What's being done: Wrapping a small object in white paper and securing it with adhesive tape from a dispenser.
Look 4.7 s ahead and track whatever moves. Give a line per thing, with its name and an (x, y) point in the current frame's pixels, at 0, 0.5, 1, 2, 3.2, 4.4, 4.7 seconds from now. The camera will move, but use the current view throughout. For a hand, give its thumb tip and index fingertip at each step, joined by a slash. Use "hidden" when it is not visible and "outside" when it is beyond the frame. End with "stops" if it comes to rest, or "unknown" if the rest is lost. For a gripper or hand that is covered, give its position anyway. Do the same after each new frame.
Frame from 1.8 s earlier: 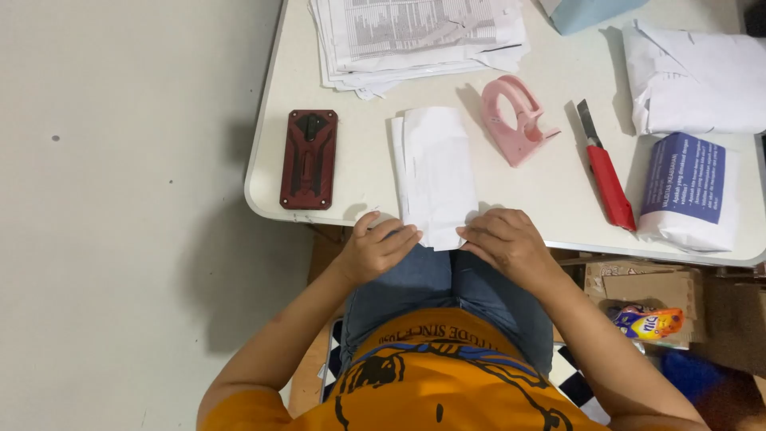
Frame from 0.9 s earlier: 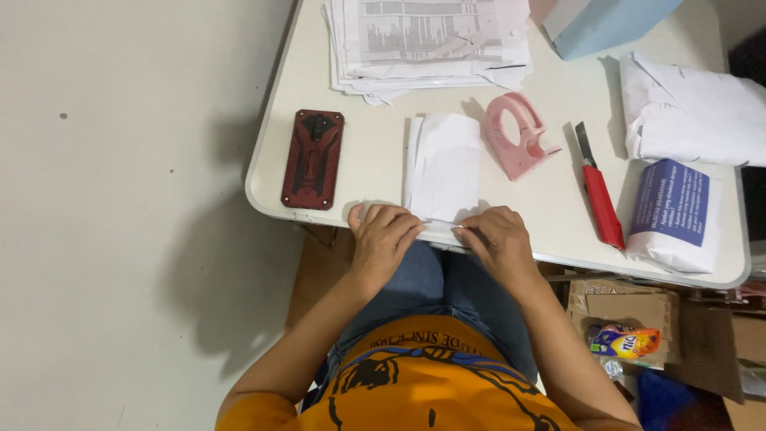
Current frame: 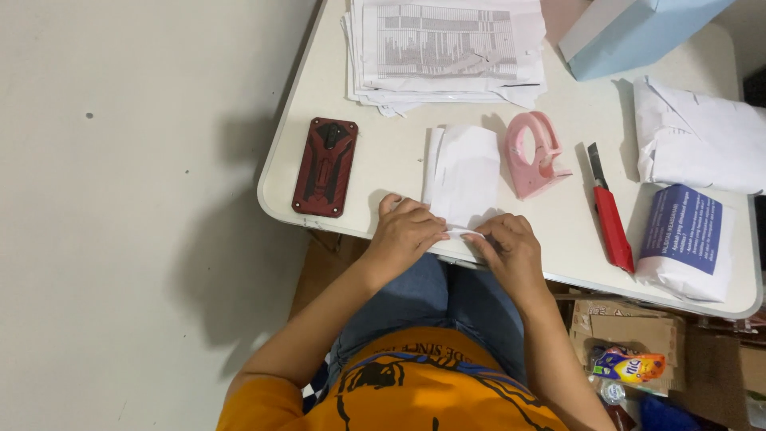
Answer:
pink tape dispenser: (534, 156) (534, 156) (534, 156) (480, 174) stops
left hand: (447, 235)/(445, 231) (449, 222)/(444, 223) (479, 255)/(475, 233) (469, 217)/(480, 194) (471, 223)/(481, 188) stops
right hand: (467, 236)/(477, 235) (472, 226)/(481, 213) (475, 221)/(481, 215) (488, 199)/(499, 176) (518, 175)/(518, 180) (540, 177)/(535, 185) (543, 181)/(539, 191)

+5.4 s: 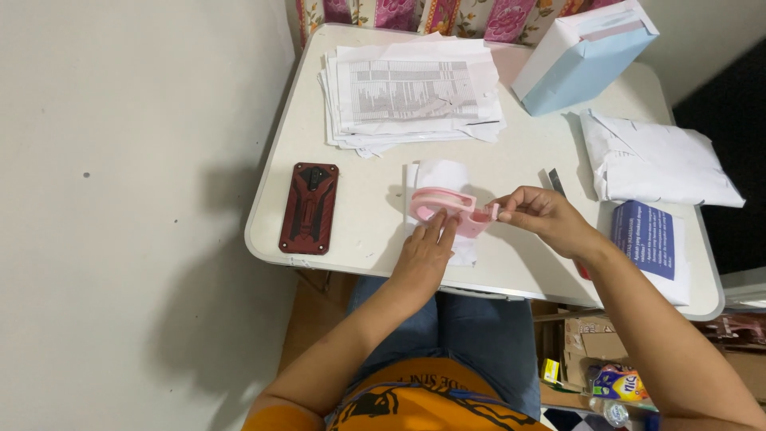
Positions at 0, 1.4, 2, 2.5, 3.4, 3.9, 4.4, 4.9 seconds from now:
pink tape dispenser: (451, 211) (449, 209) (513, 197) stops
left hand: (448, 252)/(453, 221) (447, 252)/(451, 220) (456, 267)/(451, 255) (467, 296)/(450, 257) (460, 298)/(448, 263) (460, 299)/(447, 264) (462, 306)/(446, 264) (449, 283)/(432, 245)
right hand: (495, 217)/(500, 217) (471, 233)/(517, 177) (527, 218)/(598, 189) (467, 252)/(468, 248) (435, 251)/(435, 248) (431, 252)/(436, 227) (461, 223)/(469, 210) (461, 233)/(476, 201)

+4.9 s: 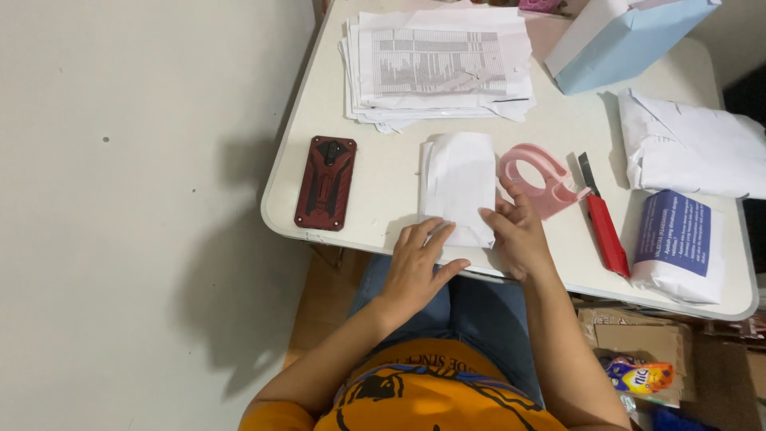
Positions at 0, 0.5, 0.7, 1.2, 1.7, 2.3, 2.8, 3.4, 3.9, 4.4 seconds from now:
small white paper-wrapped packet: (460, 190) (482, 190) (487, 213) (460, 228) (465, 224) (467, 218) (465, 219) (457, 220) (451, 219) (449, 221)
left hand: (468, 263)/(452, 223) (447, 230)/(445, 214) (431, 224)/(438, 211) (424, 242)/(446, 244) (464, 257)/(480, 242) (465, 266)/(481, 235) (459, 273)/(482, 236) (405, 271)/(438, 243) (430, 266)/(436, 262) (438, 279)/(440, 273)
right hand: (483, 212)/(500, 180) (440, 264)/(453, 227) (497, 237)/(558, 201) (479, 266)/(474, 253) (480, 269)/(475, 267) (475, 265)/(481, 262) (470, 263)/(481, 256) (481, 255)/(478, 252) (482, 251)/(480, 247) (482, 251)/(481, 247)

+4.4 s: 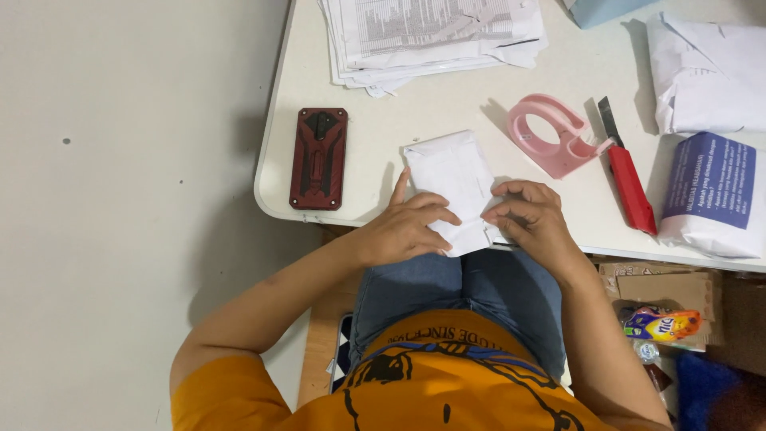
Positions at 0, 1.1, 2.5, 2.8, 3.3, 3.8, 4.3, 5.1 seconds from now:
small white paper-wrapped packet: (452, 190) (454, 192) (456, 184) (455, 181) (457, 178) (459, 179) stops
pink tape dispenser: (555, 135) (555, 135) (555, 135) (555, 135) (554, 133) (479, 175) stops
left hand: (444, 254)/(447, 248) (435, 237)/(436, 235) (450, 222)/(455, 214) (480, 247)/(471, 213) (482, 238)/(467, 206) (495, 223)/(473, 180) (499, 219)/(472, 177) (502, 216)/(474, 178)
right hand: (491, 220)/(489, 215) (478, 238)/(477, 228) (468, 208)/(479, 210) (471, 208)/(485, 200) (544, 166)/(597, 127) (495, 203)/(503, 171) (514, 169)/(512, 174) (529, 167)/(533, 177)

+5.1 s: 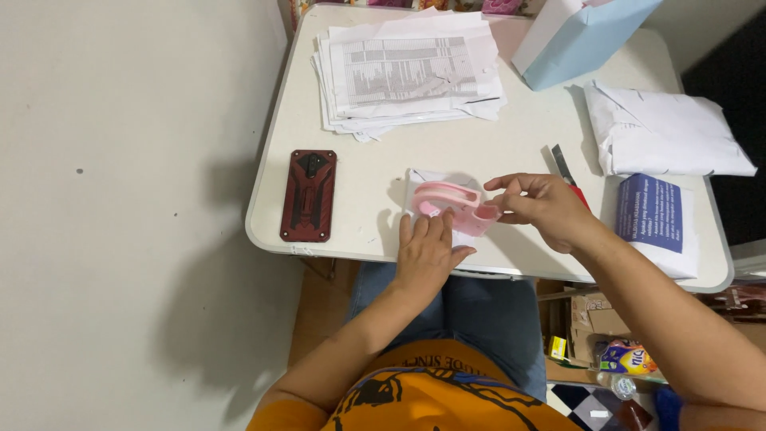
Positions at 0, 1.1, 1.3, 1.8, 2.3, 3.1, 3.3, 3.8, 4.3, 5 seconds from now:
pink tape dispenser: (454, 207) (453, 208) (454, 208) (518, 173) stops
left hand: (475, 246)/(449, 213) (473, 247)/(448, 211) (473, 247)/(447, 211) (475, 276)/(446, 235) (468, 282)/(447, 238) (460, 279)/(451, 247) stops
right hand: (495, 202)/(499, 211) (510, 201)/(511, 200) (481, 240)/(511, 187) (534, 192)/(574, 175) (558, 202)/(601, 185) (439, 235)/(436, 235) (441, 237)/(433, 236) (450, 243)/(434, 235) (452, 243)/(434, 235) (445, 236)/(433, 214)

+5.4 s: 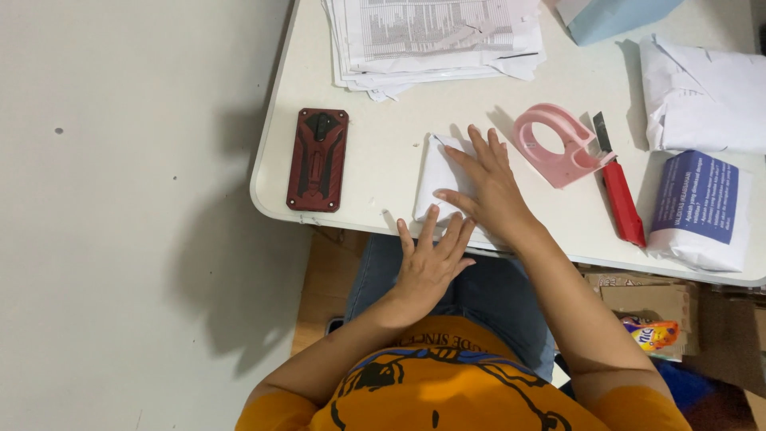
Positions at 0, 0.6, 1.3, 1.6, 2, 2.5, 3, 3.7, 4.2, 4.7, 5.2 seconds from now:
small white paper-wrapped packet: (457, 184) (460, 186) (474, 212) (480, 212) (478, 222) (490, 206) stops
pink tape dispenser: (558, 145) (558, 145) (558, 145) (558, 145) (558, 145) (558, 145) (558, 145) (510, 111) (308, 46) (318, 52) (319, 45)
left hand: (475, 257)/(472, 221) (482, 252)/(477, 213) (451, 237)/(459, 221) (425, 190)/(431, 180) (429, 186)/(437, 200) (402, 102)/(402, 77) (504, 151)/(528, 101) (469, 122)/(470, 96) (299, 90)/(289, 90) (322, 93)/(308, 103) (342, 86)/(288, 43)
right hand: (436, 196)/(446, 151) (523, 196)/(523, 176) (537, 194)/(530, 176) (532, 198)/(517, 196) (533, 197)/(521, 204) (539, 189)/(536, 172) (537, 182)/(527, 162) (539, 190)/(529, 168) stops

